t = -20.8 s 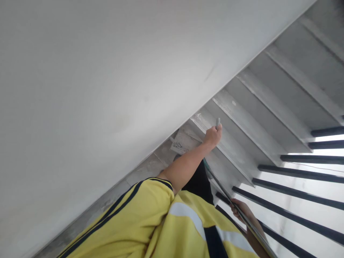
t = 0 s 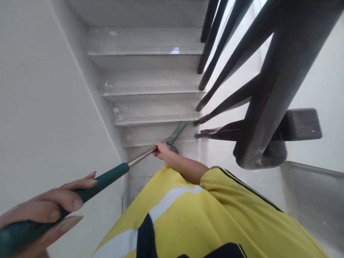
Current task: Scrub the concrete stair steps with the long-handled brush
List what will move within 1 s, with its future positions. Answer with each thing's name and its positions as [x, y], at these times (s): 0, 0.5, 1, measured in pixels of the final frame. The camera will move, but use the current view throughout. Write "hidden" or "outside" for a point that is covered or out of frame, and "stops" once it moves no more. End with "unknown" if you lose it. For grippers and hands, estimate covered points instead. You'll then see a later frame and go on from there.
long-handled green brush: hidden [119, 173] [142, 179]

